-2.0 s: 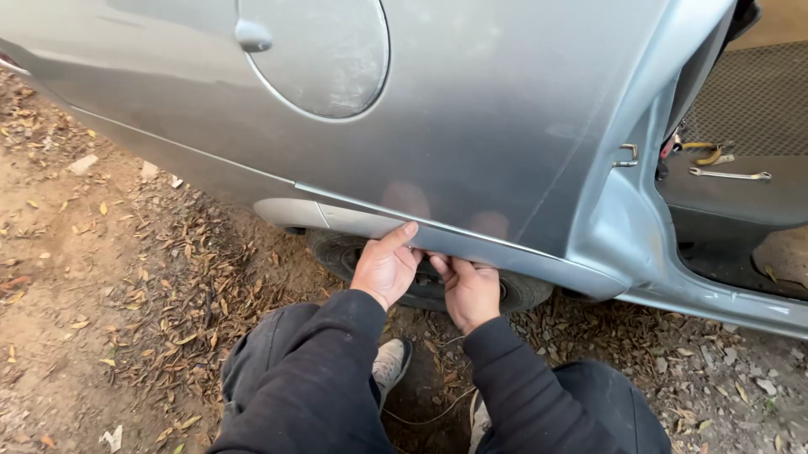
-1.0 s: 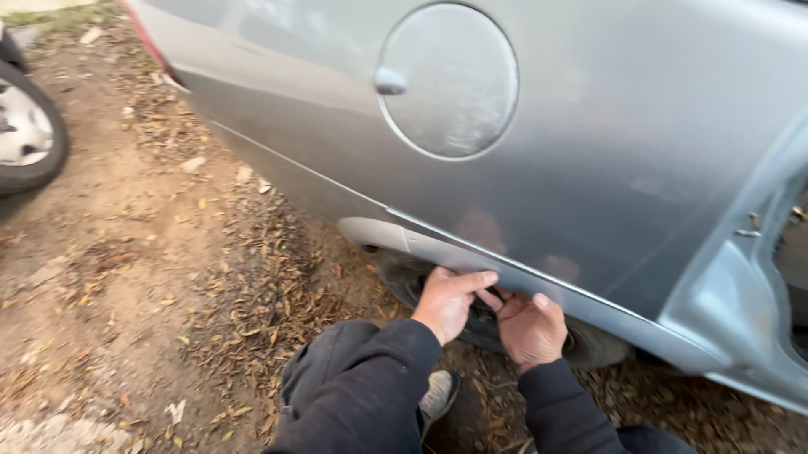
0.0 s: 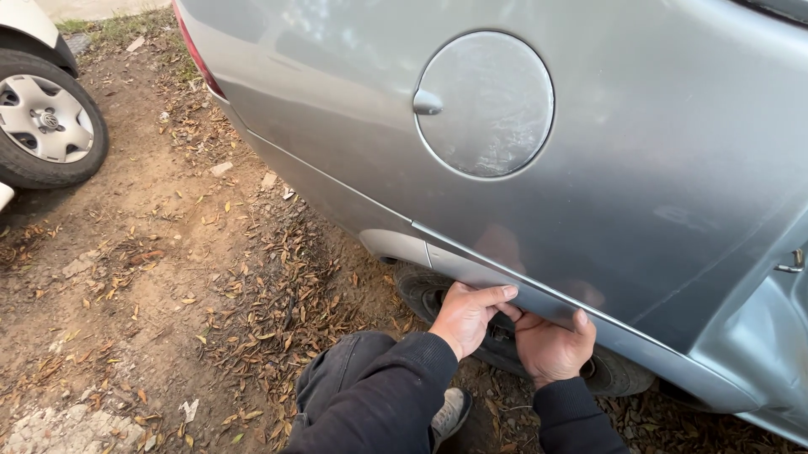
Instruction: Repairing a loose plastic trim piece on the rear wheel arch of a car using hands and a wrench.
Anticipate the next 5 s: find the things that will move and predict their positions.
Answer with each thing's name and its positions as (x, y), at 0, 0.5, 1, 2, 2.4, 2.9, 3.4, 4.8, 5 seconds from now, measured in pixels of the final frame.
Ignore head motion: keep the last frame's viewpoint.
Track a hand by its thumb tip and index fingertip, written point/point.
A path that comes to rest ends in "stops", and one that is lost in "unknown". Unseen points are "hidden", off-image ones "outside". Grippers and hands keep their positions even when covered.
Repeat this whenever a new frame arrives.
left hand: (511, 288)/(513, 276) (512, 289)/(514, 280) (514, 292)/(512, 276) (515, 292)/(515, 278) (515, 292)/(514, 279) (515, 293)/(516, 278) (514, 291)/(516, 282) (487, 296)/(493, 285) (497, 291)/(502, 261)
right hand: (583, 310)/(542, 278) (590, 309)/(547, 275) (584, 312)/(547, 279) (585, 314)/(546, 285) (589, 316)/(545, 281) (594, 314)/(549, 285) (598, 315)/(547, 276) (613, 445)/(615, 436) outside

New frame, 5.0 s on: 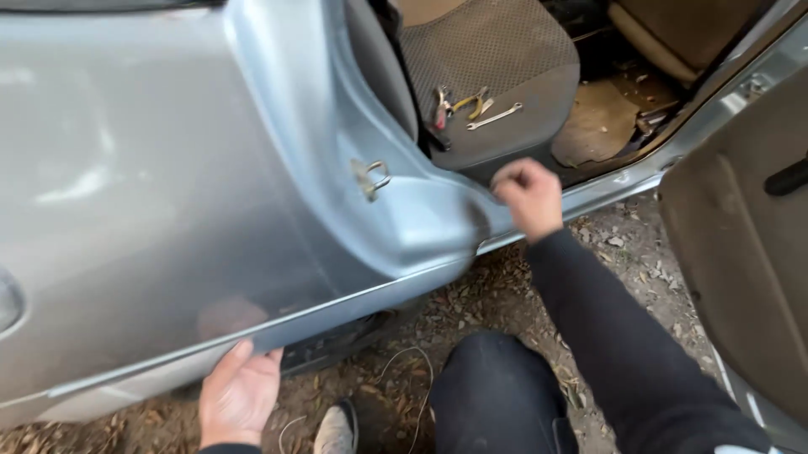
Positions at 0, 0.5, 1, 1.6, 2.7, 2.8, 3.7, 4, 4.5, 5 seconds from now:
silver combination wrench: (495, 117) (509, 106) (441, 180) (288, 348) (327, 326) (327, 321) hidden hidden hidden hidden
left hand: (245, 344)/(230, 311) (211, 334)/(231, 310) (223, 350)/(228, 326) (245, 352)/(241, 338) (286, 330)/(276, 313) (286, 328)/(278, 311) (256, 346)/(261, 334) (249, 347)/(247, 330) stops
right hand: (500, 190)/(497, 182) (525, 107)/(526, 105) unknown

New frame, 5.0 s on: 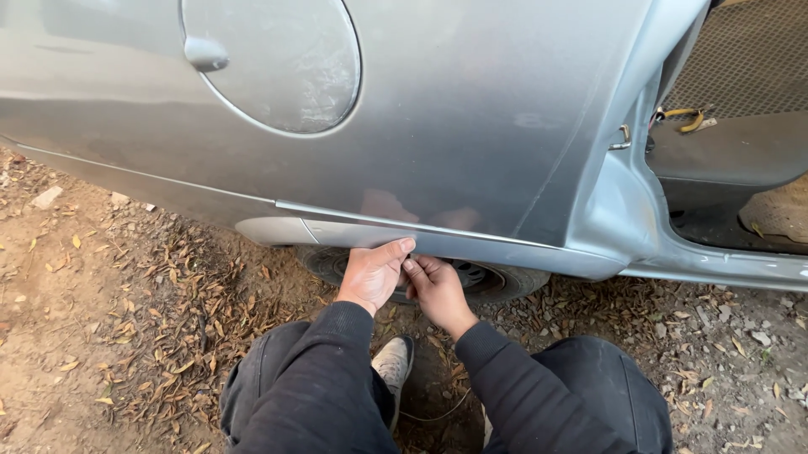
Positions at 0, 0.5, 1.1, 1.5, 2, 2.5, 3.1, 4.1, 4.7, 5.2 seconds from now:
left hand: (406, 244)/(405, 231) (405, 241)/(400, 219) (400, 242)/(397, 219) (402, 242)/(402, 228) (409, 241)/(410, 232) (406, 242)/(401, 220) (410, 245)/(404, 222) (401, 239)/(398, 218) (399, 240)/(394, 217) (400, 243)/(396, 225)
right hand: (407, 264)/(401, 274) (445, 255)/(439, 258) (456, 252)/(451, 249) (417, 263)/(412, 262) (417, 259)/(409, 267) (473, 247)/(470, 246) (457, 257)/(455, 257) (476, 243)/(473, 237) (477, 239)/(479, 231) (435, 265)/(430, 264)

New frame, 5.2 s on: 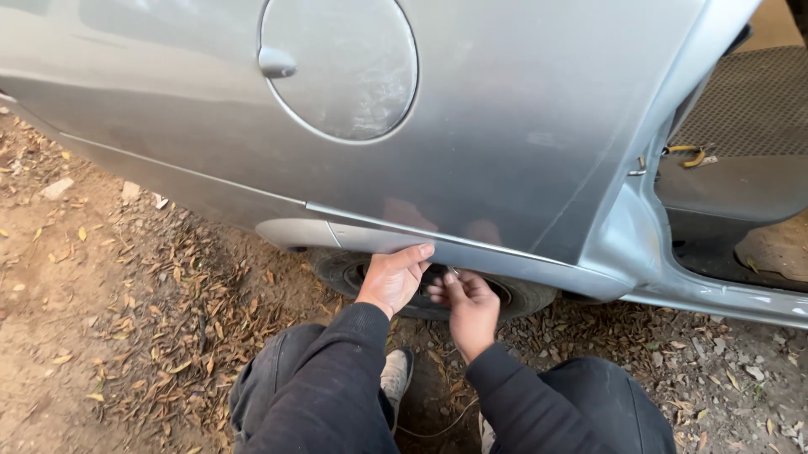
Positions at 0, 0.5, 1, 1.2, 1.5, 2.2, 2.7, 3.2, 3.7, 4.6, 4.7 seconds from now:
silver combination wrench: (452, 274) (448, 273) (469, 275) (480, 275) hidden hidden hidden hidden hidden hidden hidden
left hand: (425, 250)/(422, 233) (428, 248)/(427, 232) (437, 248)/(436, 232) (438, 247)/(436, 229) (435, 248)/(432, 227) (438, 248)/(432, 230) (434, 244)/(431, 230) (439, 261)/(440, 248) (442, 263)/(440, 250) (448, 261)/(452, 251) (447, 261)/(452, 251)
right hand: (453, 275)/(448, 274) (447, 273)/(440, 270) (453, 274)/(446, 274) (472, 271)/(469, 272) (505, 259)/(507, 254) (493, 265)/(492, 259) (451, 269)/(442, 274) (462, 278)/(448, 280) (504, 261)/(505, 249) (470, 281)/(460, 290) (470, 281)/(459, 290)

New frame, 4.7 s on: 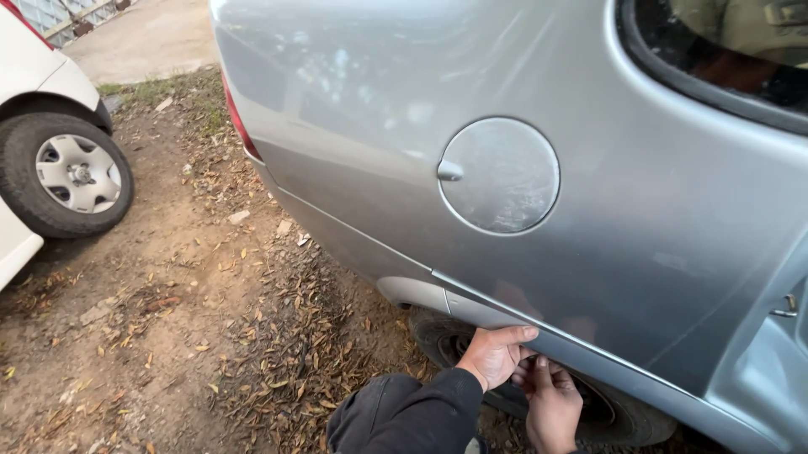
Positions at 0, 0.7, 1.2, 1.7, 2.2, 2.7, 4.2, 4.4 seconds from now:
left hand: (531, 329)/(537, 321) (530, 318)/(528, 299) (534, 323)/(534, 310) (532, 331)/(537, 322) (528, 327)/(533, 316) (529, 339)/(531, 331) stops

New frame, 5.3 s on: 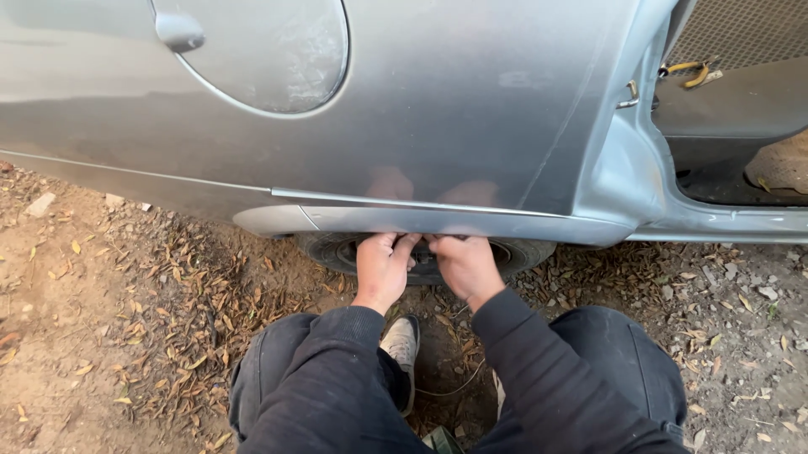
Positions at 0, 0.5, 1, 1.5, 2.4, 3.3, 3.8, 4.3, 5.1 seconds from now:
silver combination wrench: hidden hidden hidden hidden (429, 228) (424, 259) (420, 259) hidden hidden
left hand: (415, 235)/(418, 233) (422, 256)/(406, 251) (426, 245)/(410, 198) (441, 267)/(443, 218) (398, 262)/(384, 266) (400, 269)/(386, 270) (410, 240)/(411, 256) (395, 223)/(395, 203) (402, 221)/(401, 194)
right hand: (432, 242)/(431, 220) (432, 233)/(426, 232) (432, 237)/(430, 239) (436, 241)/(430, 233) (423, 230)/(424, 221) (420, 259)/(419, 244) (418, 270)/(419, 255) (426, 226)/(422, 225) (419, 232)/(412, 229)

